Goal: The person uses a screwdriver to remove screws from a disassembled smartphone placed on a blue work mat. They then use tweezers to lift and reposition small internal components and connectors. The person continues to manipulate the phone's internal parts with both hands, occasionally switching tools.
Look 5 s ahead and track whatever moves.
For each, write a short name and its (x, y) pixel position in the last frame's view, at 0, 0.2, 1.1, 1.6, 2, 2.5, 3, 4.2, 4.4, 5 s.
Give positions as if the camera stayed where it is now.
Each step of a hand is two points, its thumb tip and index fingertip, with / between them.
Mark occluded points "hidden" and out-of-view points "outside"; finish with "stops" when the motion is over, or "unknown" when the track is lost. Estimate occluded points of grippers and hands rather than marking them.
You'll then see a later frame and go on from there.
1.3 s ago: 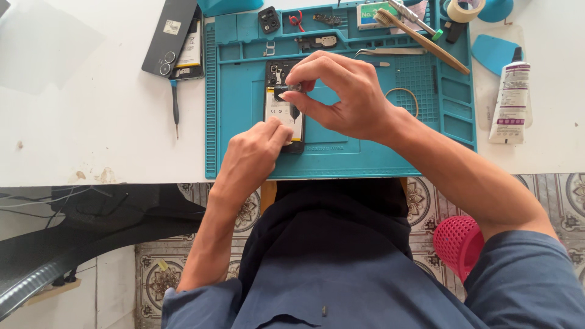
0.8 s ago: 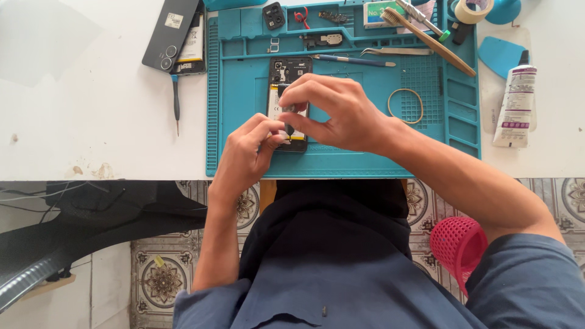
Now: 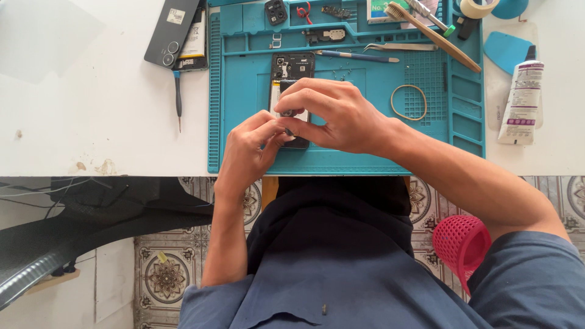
black precision screwdriver: (289, 122) (288, 119) (302, 99) (323, 73) (339, 53) (307, 94) (286, 98) (284, 120) stops
left hand: (289, 134)/(289, 128) (289, 133)/(289, 127) (302, 125)/(297, 114) (344, 72)/(337, 69) (316, 78)/(310, 75) (264, 113)/(257, 118) (276, 120)/(259, 87) (285, 133)/(284, 105) stops
right hand: (281, 126)/(280, 109) (280, 127)/(279, 110) (297, 83)/(304, 74) unknown

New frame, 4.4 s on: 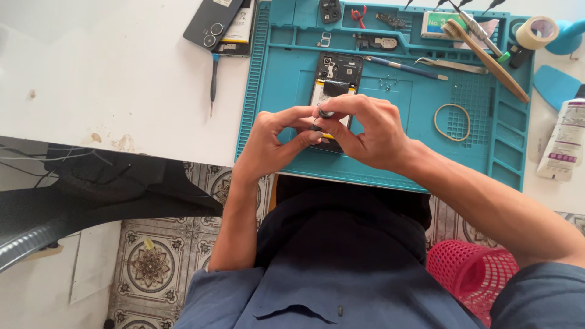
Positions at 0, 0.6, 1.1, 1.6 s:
black precision screwdriver: (321, 120) (320, 121) (280, 141) hidden
left hand: (320, 136)/(321, 106) (320, 137)/(322, 107) (305, 135)/(308, 127) (308, 138)/(293, 130)
right hand: (320, 121)/(329, 105) (320, 122)/(328, 110) (300, 138)/(312, 131) (290, 143)/(304, 137)

